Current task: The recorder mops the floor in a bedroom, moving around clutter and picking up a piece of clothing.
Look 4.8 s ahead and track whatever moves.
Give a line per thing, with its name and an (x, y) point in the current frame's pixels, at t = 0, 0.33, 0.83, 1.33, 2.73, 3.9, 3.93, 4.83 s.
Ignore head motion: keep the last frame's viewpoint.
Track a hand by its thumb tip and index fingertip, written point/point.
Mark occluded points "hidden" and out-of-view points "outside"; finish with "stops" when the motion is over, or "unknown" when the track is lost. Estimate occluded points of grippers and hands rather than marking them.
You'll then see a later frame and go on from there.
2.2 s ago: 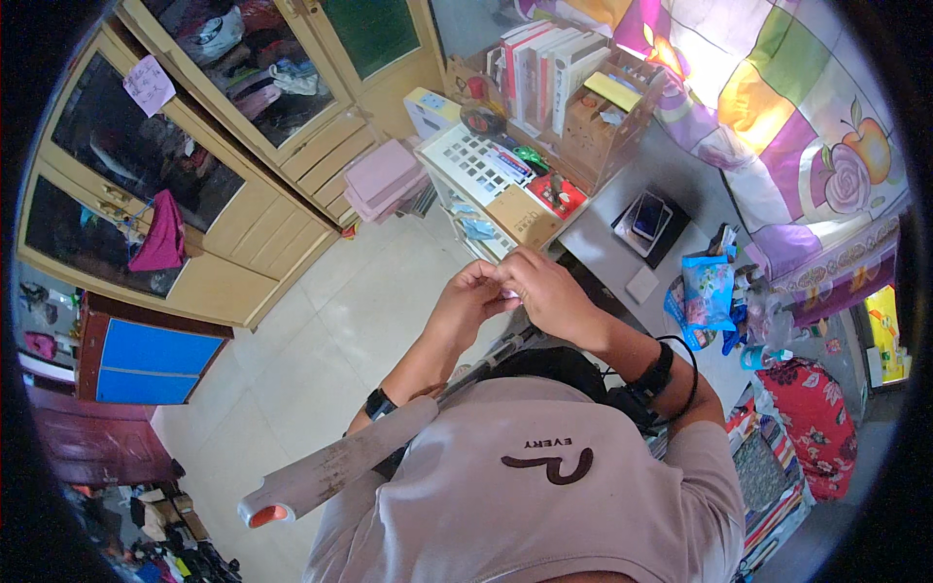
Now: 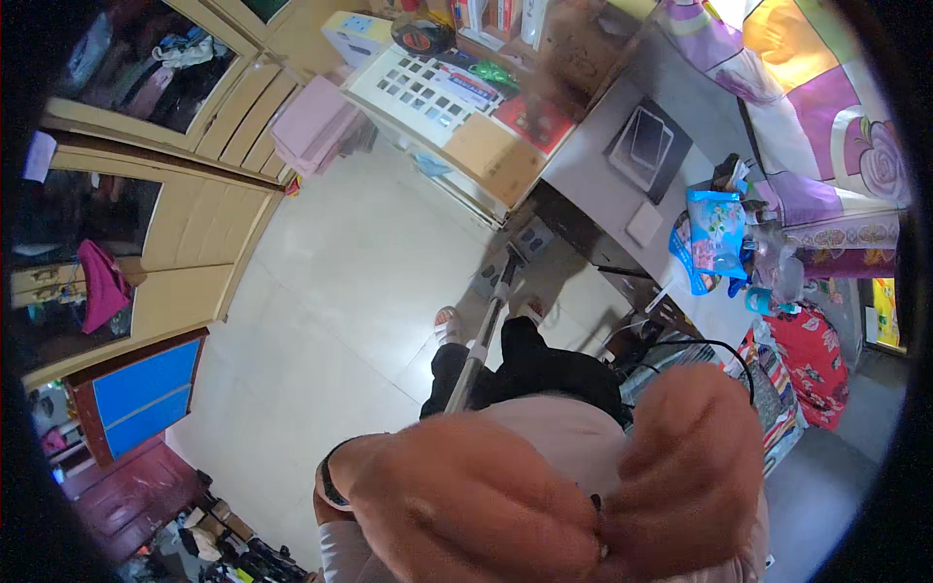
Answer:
flat mop with metal pole and grey grip: (478, 350) (478, 350) (478, 350) (453, 356) (460, 476) (380, 476) (378, 471) (339, 425)
left hand: outside/(551, 556) (485, 332)/(476, 285) (370, 361)/(384, 365) (327, 336)/(364, 352) (459, 459)/(466, 451) (382, 463)/(385, 458) (382, 460)/(387, 454) (357, 393)/(363, 394)
right hand: (625, 537)/(632, 535) (584, 290)/(592, 285) (648, 288)/(642, 287) (653, 296)/(643, 301) outside outside/(321, 577) (316, 581)/(323, 573) (239, 503)/(259, 505)

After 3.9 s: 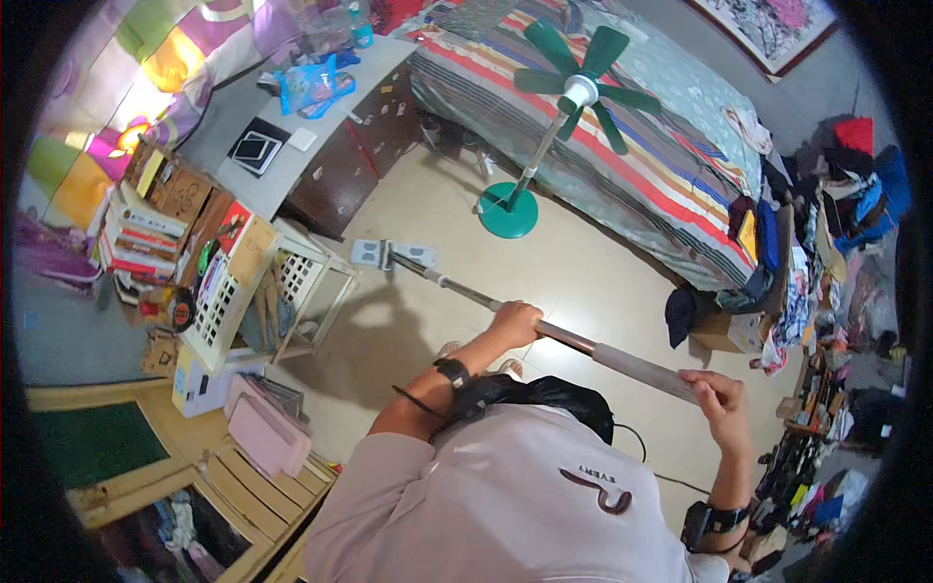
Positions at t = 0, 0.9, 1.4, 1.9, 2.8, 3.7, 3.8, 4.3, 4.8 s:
flat mop with metal pole and grey grip: (534, 325) (499, 381) (557, 455) (505, 390) (553, 422) (604, 464) (614, 475) (637, 435) (664, 371)
left hand: (542, 332)/(534, 327) (486, 372)/(486, 366) (559, 464)/(559, 454) (493, 377)/(493, 362) (553, 394)/(552, 399) (608, 444)/(606, 452) (620, 457)/(617, 466) (619, 391)/(620, 388) (572, 148)/(556, 132)
right hand: (699, 382)/(688, 376) (601, 504)/(602, 475) (655, 575)/(660, 555) (600, 515)/(606, 491) (602, 547)/(612, 526) outside/(630, 580) outside (679, 571)/(680, 562) (736, 574)/(719, 572)

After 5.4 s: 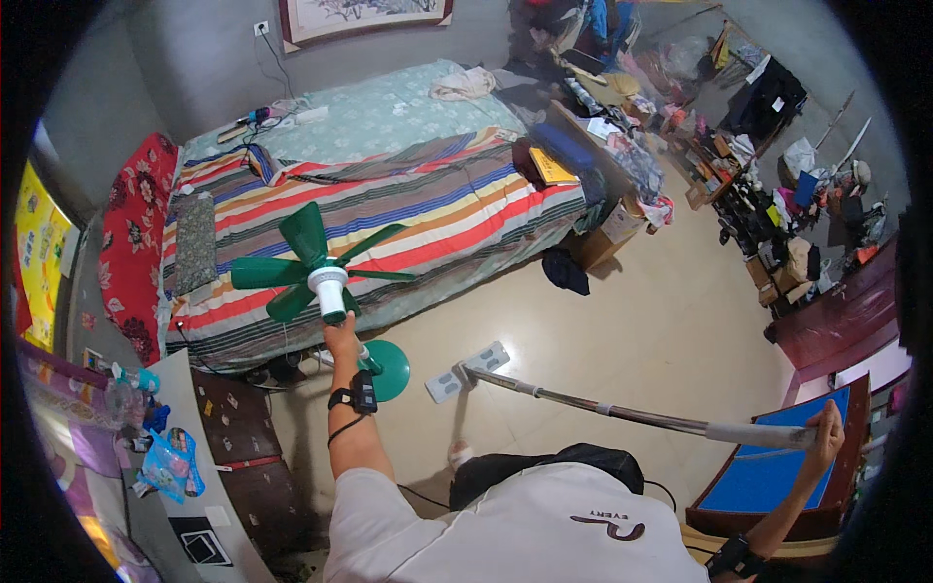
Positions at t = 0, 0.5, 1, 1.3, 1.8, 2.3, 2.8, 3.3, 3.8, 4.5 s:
flat mop with metal pole and grey grip: (605, 410) (610, 398) (609, 384) (613, 388) (649, 405) (641, 426) (592, 418) (523, 404) (592, 399) (620, 419)
green pedestal fan: (344, 329) (306, 386) (290, 451) (300, 480) (318, 479) stops
left hand: (350, 311)/(334, 311) (307, 372)/(297, 372) (279, 436)/(268, 437) (281, 467)/(273, 470) (440, 425)/(437, 420) (605, 410)/(610, 412) (562, 405)/(565, 405) (495, 394)/(497, 394) (570, 394)/(576, 395) (609, 416)/(612, 425)
right hand: (832, 407)/(816, 425) (844, 380)/(831, 392) (846, 345)/(837, 340) (829, 355)/(822, 346) (794, 415)/(800, 400) (777, 471)/(783, 442) (751, 431)/(742, 425) (656, 445)/(648, 425) (724, 445)/(719, 419) (743, 489)/(742, 465)

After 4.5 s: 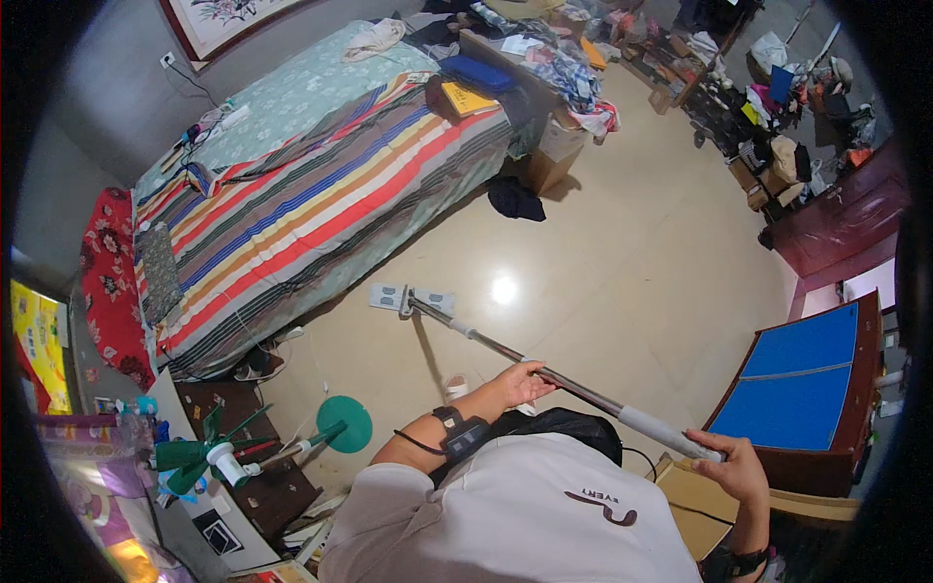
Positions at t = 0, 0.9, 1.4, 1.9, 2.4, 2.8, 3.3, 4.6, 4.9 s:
flat mop with metal pole and grey grip: (539, 370) (480, 335) (500, 347) (507, 358) (484, 332) (517, 339) (523, 342) (542, 277) (600, 271)
left hand: (543, 363)/(551, 372) (508, 357)/(514, 337) (550, 383)/(556, 356) (546, 392)/(549, 349) (512, 363)/(515, 335) (559, 381)/(564, 356) (561, 392)/(567, 369) (563, 315)/(566, 296) (615, 317)/(620, 300)
right hand: (695, 468)/(695, 434) (594, 406)/(585, 381) (651, 408)/(639, 385) (635, 439)/(627, 414) (587, 420)/(585, 388) (637, 438)/(639, 405) (630, 459)/(636, 427) (633, 365)/(636, 336) (706, 346)/(705, 321)

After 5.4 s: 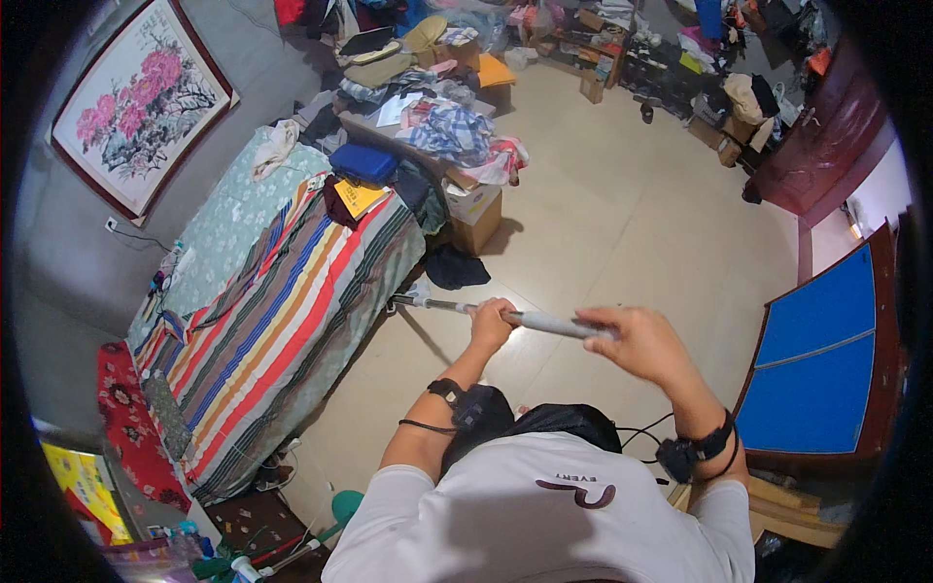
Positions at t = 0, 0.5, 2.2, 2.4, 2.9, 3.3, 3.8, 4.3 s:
flat mop with metal pole and grey grip: (493, 313) (344, 251) (353, 352) (352, 360) (348, 370) (349, 350) (312, 312) (318, 318)
dark navy garment: (455, 268) (455, 268) (450, 276) (451, 280) (465, 290) (449, 273) (404, 259) (401, 233)
left hand: (517, 325)/(512, 316) (353, 234)/(356, 243) (243, 358)/(237, 361) (244, 359)/(238, 361) (253, 348)/(248, 350) (259, 344)/(256, 343) (288, 320)/(297, 321) (296, 322)/(299, 326)
right hand: (590, 346)/(586, 313) (537, 178)/(530, 175) (459, 264)/(453, 259) (458, 270)/(453, 266) (458, 284)/(459, 279) (452, 288)/(448, 294) (426, 239)/(424, 253) (434, 216)/(427, 233)

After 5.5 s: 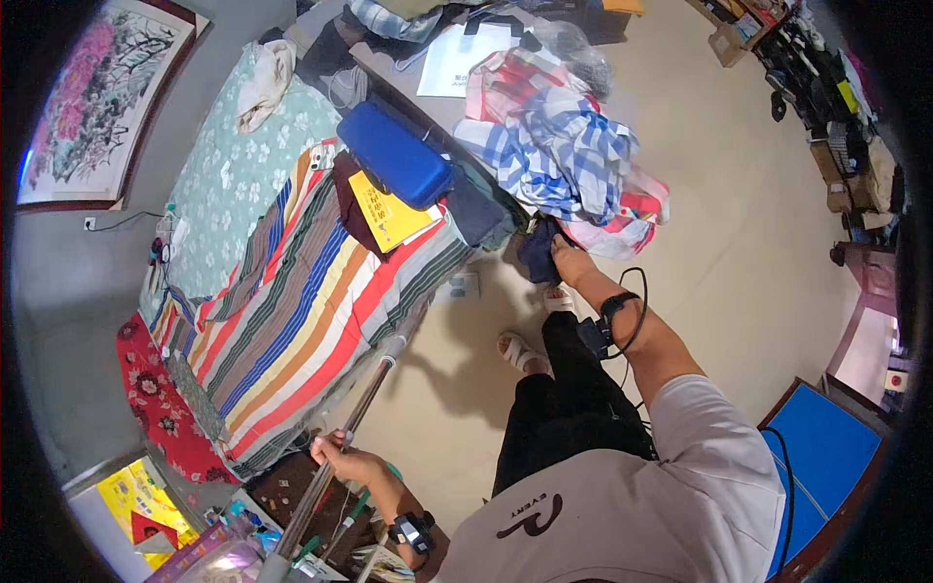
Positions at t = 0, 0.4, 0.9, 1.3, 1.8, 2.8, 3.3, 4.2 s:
flat mop with metal pole and grey grip: (344, 437) (340, 424) (338, 421) (337, 425) (342, 427) (333, 407) (355, 355) (570, 489)
bundle of blue and red plaid clothes: (561, 153) (561, 153) (560, 145) (556, 143) (566, 142) (510, 86) stops
left hand: (318, 440)/(326, 445) (313, 423)/(324, 428) (315, 416)/(324, 420) (316, 418)/(325, 421) (319, 423)/(329, 425) (317, 397)/(325, 397) (378, 337)/(378, 336) (579, 453)/(580, 451)
right hand: (561, 259)/(554, 245) (559, 250)/(552, 237) (590, 195)/(588, 210) (584, 192)/(575, 204) (607, 167)/(618, 170) (601, 205)/(590, 188) (710, 330)/(696, 303) (652, 580)/(649, 548)

